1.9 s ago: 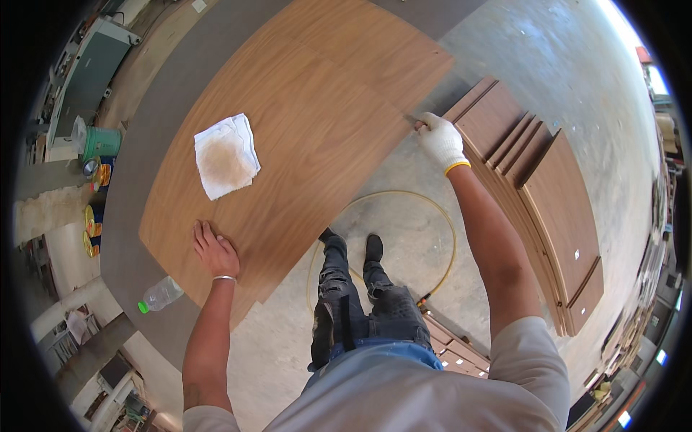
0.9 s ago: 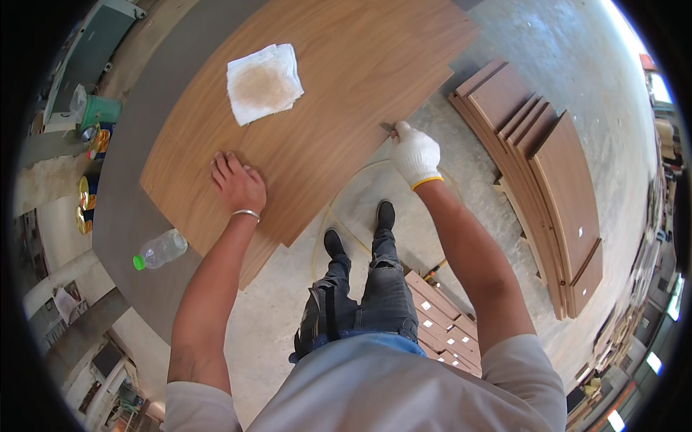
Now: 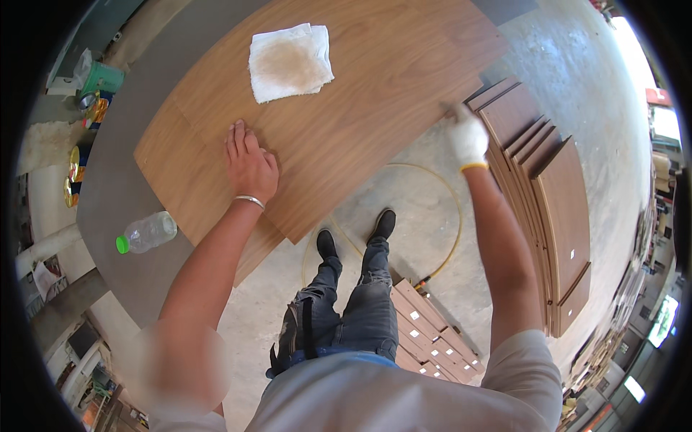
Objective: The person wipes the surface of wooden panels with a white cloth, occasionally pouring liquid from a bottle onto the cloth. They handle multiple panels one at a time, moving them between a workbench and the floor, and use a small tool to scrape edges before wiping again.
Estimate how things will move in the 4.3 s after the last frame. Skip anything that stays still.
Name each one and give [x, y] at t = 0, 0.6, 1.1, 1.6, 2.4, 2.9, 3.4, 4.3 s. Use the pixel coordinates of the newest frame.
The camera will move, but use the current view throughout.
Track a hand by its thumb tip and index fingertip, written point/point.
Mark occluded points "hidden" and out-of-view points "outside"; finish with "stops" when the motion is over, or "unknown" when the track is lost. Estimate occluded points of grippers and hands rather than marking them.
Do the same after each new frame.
small metal scraper blade: [448, 108] [460, 94] [366, 167] [297, 232] [385, 243] [430, 119] [393, 146] [430, 112]
left hand: [257, 153]/[245, 132] [254, 153]/[243, 131] [259, 149]/[246, 129] [264, 144]/[249, 127] [349, 217]/[350, 180] [272, 171]/[272, 148] [237, 141]/[223, 119] [236, 142]/[222, 118]
right hand: [442, 115]/[440, 110] [461, 99]/[460, 97] [374, 177]/[378, 174] [308, 249]/[311, 244] [387, 246]/[381, 245] [431, 127]/[431, 129] [407, 150]/[410, 147] [438, 118]/[441, 116]

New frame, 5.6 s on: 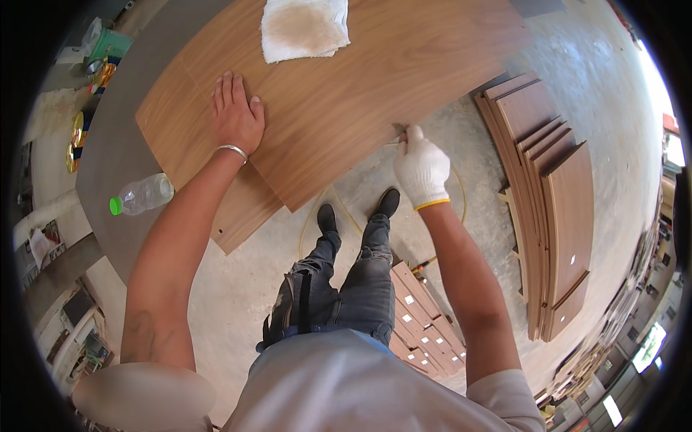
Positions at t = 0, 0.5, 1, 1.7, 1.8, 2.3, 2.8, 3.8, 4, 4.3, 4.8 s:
small metal scraper blade: [399, 129] [352, 164] [321, 187] [364, 226] [363, 223] [304, 250] [198, 81] [206, 69] [193, 61] [216, 85] [213, 80]
left hand: [254, 96]/[238, 73] [257, 93]/[240, 72] [261, 91]/[242, 70] [307, 208]/[287, 175] [321, 248]/[312, 219] [298, 245]/[306, 241] [191, 83]/[196, 91] [197, 68]/[201, 72] [187, 63]/[190, 68] [209, 88]/[211, 94] [206, 84]/[210, 89]
right hand: [399, 141]/[406, 142] [348, 181]/[358, 178] [324, 205]/[331, 198] [370, 238]/[367, 233] [368, 238]/[362, 235] [321, 251]/[317, 257] [351, 102]/[349, 68] [352, 109]/[353, 70] stops

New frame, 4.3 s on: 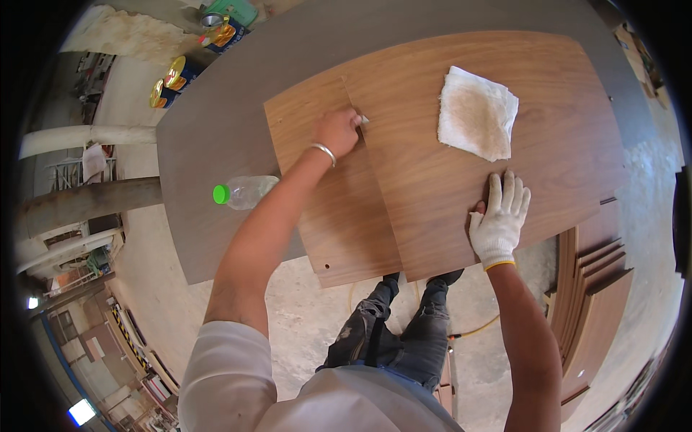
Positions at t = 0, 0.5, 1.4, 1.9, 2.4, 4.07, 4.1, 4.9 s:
small metal scraper blade: [363, 119] [362, 112] [400, 235] [408, 331] [494, 270] [529, 63] [532, 69] [556, 116]
left hand: [356, 119]/[354, 124] [355, 113]/[354, 119] [394, 235]/[388, 239] [406, 328]/[400, 328] [495, 271]/[494, 272] [525, 183]/[504, 164] [525, 184]/[504, 165] [517, 173]/[497, 159]
right hand: [483, 208]/[498, 175] [484, 207]/[498, 175] [481, 200]/[496, 172] [473, 198]/[492, 172] [505, 292]/[509, 259] [536, 61]/[535, 61] [539, 67]/[537, 67] [583, 234]/[585, 233]

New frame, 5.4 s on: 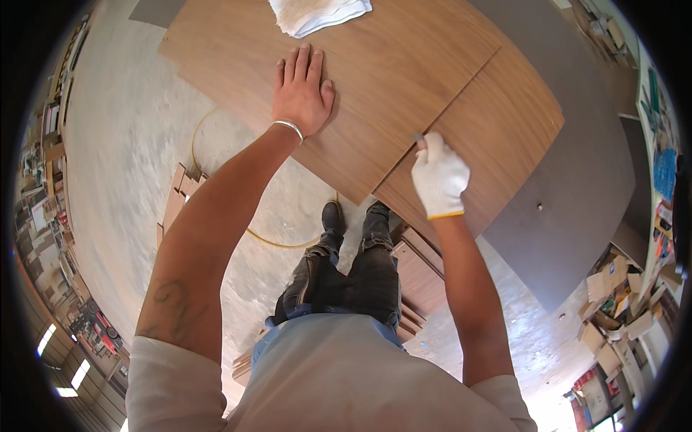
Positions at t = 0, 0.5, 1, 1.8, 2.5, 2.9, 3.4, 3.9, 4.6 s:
small metal scraper blade: [417, 137] [409, 143] [367, 194] [377, 180] [382, 180] [338, 248] [371, 208] hidden hidden
shorter brown wooden panel: [335, 54] [335, 54] [335, 54] [335, 54] [335, 54] [335, 54] [335, 54] [324, 37] [337, 17]
left hand: [326, 79]/[318, 49] [325, 81]/[318, 50] [328, 78]/[320, 49] [325, 77]/[317, 48] [331, 79]/[316, 46] [331, 74]/[321, 44] [353, 85]/[356, 51] [444, 39]/[453, 17] [444, 52]/[455, 31]
right hand: [423, 148]/[428, 151] [410, 157]/[414, 159] [376, 200]/[379, 203] [381, 193]/[385, 195] [386, 193]/[387, 194] [346, 254]/[349, 254] [376, 216]/[376, 216] [367, 175]/[363, 181] [484, 101]/[476, 92]

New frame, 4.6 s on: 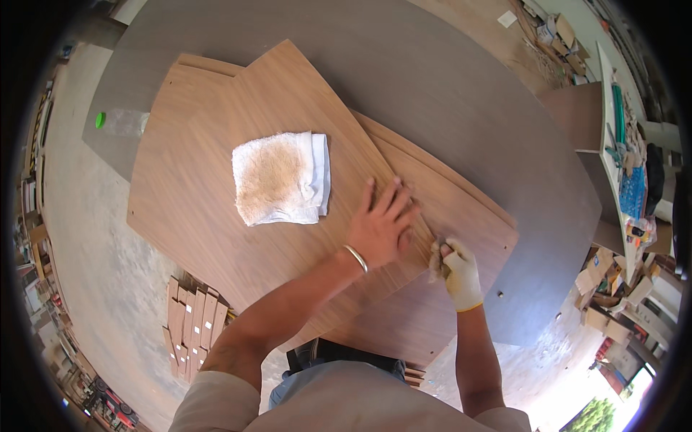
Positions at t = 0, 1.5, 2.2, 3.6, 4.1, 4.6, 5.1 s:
small metal scraper blade: hidden [282, 78] [260, 84] [242, 74] [285, 90] [277, 85] [299, 101]
shorter brown wooden panel: [297, 200] [252, 205] [249, 196] [252, 195] [252, 195] [256, 199] [258, 210]
left hand: [404, 223]/[413, 197] [313, 142]/[298, 103] [309, 141]/[296, 111] [304, 133]/[280, 110] [297, 129]/[283, 110] [273, 90]/[266, 85] [299, 102]/[295, 108]
right hand: [442, 256]/[435, 249] [286, 70]/[293, 72] [264, 75]/[268, 71] [243, 66]/[246, 63] [293, 79]/[295, 77] [284, 79]/[285, 79] [310, 91]/[307, 94]

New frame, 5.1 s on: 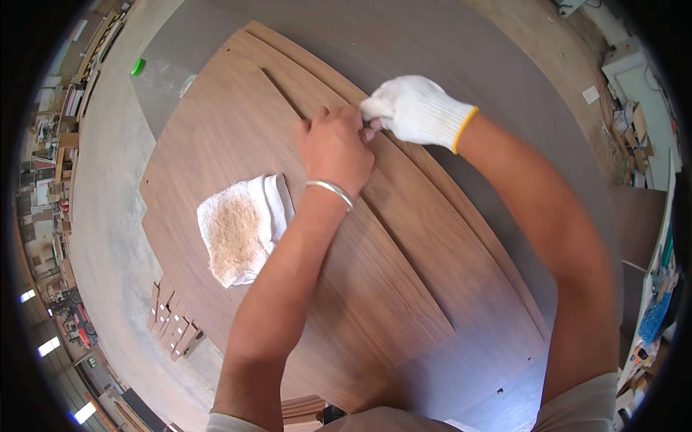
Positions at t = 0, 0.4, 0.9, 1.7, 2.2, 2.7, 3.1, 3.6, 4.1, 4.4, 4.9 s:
small metal scraper blade: [364, 125] [361, 121] [366, 124] [364, 118] [376, 135] [386, 148] [429, 186] [444, 209] [457, 225] [460, 230] [469, 239]
left hand: [363, 128]/[357, 135] [367, 121]/[357, 131] [365, 123]/[357, 130] [361, 117]/[352, 125] [384, 136]/[370, 145] [396, 150]/[383, 160] [424, 186]/[416, 194] [448, 210]/[441, 221] [462, 229]/[456, 241] [465, 233]/[457, 245] [471, 246]/[464, 254]
right hand: [381, 118]/[377, 121] [379, 118]/[379, 121] [380, 117]/[383, 118] [373, 111]/[374, 112] [394, 130]/[395, 131] [407, 143]/[408, 145] [433, 178]/[439, 176] [455, 201]/[463, 199] [466, 219]/[473, 216] [469, 224]/[477, 224] [476, 236]/[484, 233]

